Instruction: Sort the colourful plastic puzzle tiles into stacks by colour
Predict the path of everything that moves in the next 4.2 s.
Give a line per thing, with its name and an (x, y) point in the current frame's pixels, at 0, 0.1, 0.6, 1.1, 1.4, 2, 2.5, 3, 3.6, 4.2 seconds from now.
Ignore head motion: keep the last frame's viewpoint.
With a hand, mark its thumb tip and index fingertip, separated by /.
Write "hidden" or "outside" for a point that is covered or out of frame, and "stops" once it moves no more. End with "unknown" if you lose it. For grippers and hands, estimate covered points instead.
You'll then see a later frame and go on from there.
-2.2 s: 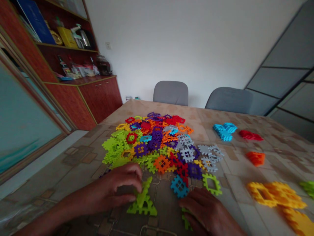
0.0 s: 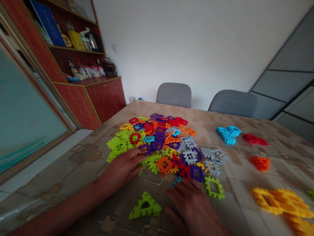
lime green triangular tile: (144, 164) (144, 166) (150, 191) (145, 205) (145, 204) (144, 205) (145, 204) (147, 206) (147, 206) hidden
lime green triangular tile: hidden hidden hidden (141, 167) (141, 167) (141, 167) (141, 167) (142, 170) (147, 185) (147, 202)
left hand: (138, 165)/(145, 161) (140, 162)/(145, 162) (146, 181)/(154, 179) (141, 191)/(148, 187) (137, 228)/(151, 184) (135, 218)/(144, 194) (137, 213)/(148, 188) (136, 171)/(145, 170) (145, 177)/(153, 175) (141, 203)/(151, 186)
right hand: (169, 208)/(169, 205) (171, 204)/(170, 203) (163, 197)/(157, 186) (158, 213)/(152, 204) (156, 221)/(154, 201) (156, 219)/(156, 208) (154, 225)/(150, 189) (153, 222)/(149, 189) (161, 199)/(155, 177) (157, 210)/(157, 209)

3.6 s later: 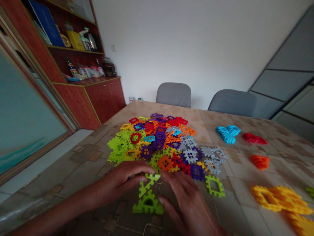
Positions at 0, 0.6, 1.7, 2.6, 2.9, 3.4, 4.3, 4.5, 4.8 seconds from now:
lime green triangular tile: (148, 184) (149, 200) (146, 203) (151, 201) (151, 201) (153, 201) (156, 202) stops
left hand: (146, 176)/(155, 174) (143, 202)/(153, 185) (135, 206)/(149, 176) (146, 206)/(150, 195) (137, 208)/(147, 177) (140, 206)/(150, 190) (145, 213)/(151, 198) (143, 213)/(151, 194) (145, 211)/(152, 192)
right hand: (163, 197)/(156, 176) (158, 209)/(159, 207) (158, 203)/(147, 188) (159, 213)/(150, 192) (160, 218)/(151, 179) (169, 212)/(158, 201) (166, 219)/(161, 204) (168, 219)/(160, 204) (170, 216)/(160, 203)

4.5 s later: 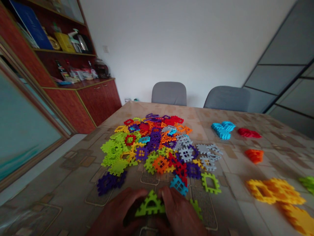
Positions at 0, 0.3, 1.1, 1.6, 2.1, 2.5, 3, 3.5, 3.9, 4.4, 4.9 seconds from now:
lime green triangular tile: (151, 205) (151, 204) (152, 204) (152, 204) (153, 202) (164, 190) (151, 200) (151, 201) (152, 202) (187, 178) (285, 181)
left hand: (139, 216)/(147, 196) (141, 214)/(148, 194) (140, 217)/(146, 200) (140, 214)/(146, 201) (139, 210)/(147, 194) (151, 196)/(158, 181) (139, 207)/(145, 193) (138, 209)/(148, 188) (139, 206)/(148, 185) (172, 177)/(183, 162) (262, 177)/(284, 167)
right hand: (165, 221)/(156, 206) (167, 217)/(157, 204) (163, 224)/(152, 191) (168, 224)/(159, 207) (171, 215)/(160, 204) (177, 206)/(171, 195) (168, 214)/(158, 203) (166, 209)/(156, 203) (168, 214)/(156, 201) (203, 197)/(195, 181) (306, 200)/(297, 183)

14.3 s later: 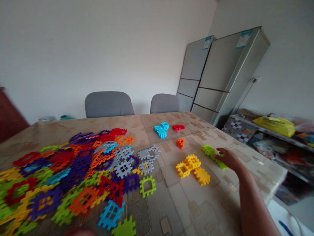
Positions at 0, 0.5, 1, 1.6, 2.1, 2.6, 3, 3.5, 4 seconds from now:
orange square window tile: (85, 199) (85, 199) (85, 199) (85, 199) (81, 207) outside stops
lime green square window tile: (66, 210) (66, 210) (66, 210) (66, 210) (69, 208) (72, 206) (75, 206) (65, 220) (73, 215)
right hand: (213, 154)/(215, 151) (220, 157)/(222, 153) (210, 149)/(210, 143) (126, 206)/(109, 214) (129, 211)/(127, 217) (129, 222)/(123, 230) outside outside outside

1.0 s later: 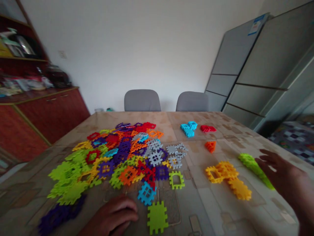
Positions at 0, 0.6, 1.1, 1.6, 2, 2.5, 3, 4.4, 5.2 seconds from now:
orange square window tile: (129, 175) (129, 175) (128, 179) (115, 207) stops
lime green square window tile: (118, 179) (118, 179) (120, 178) (121, 176) (122, 177) (117, 185) (121, 183) (108, 197) (105, 204)
left hand: (132, 218)/(139, 222) (120, 182)/(123, 167) (127, 184)/(134, 168) (115, 185)/(125, 174) (117, 184)/(126, 169) (113, 190)/(115, 194) (117, 191)/(125, 171) (98, 210)/(115, 174) (96, 225)/(115, 185)
right hand: (254, 158)/(254, 153) (160, 191)/(147, 192) (162, 196)/(160, 200) (161, 205)/(156, 209) (160, 224)/(149, 212) outside/(145, 212) outside/(140, 215) (162, 235)/(147, 205) (168, 204)/(159, 191)

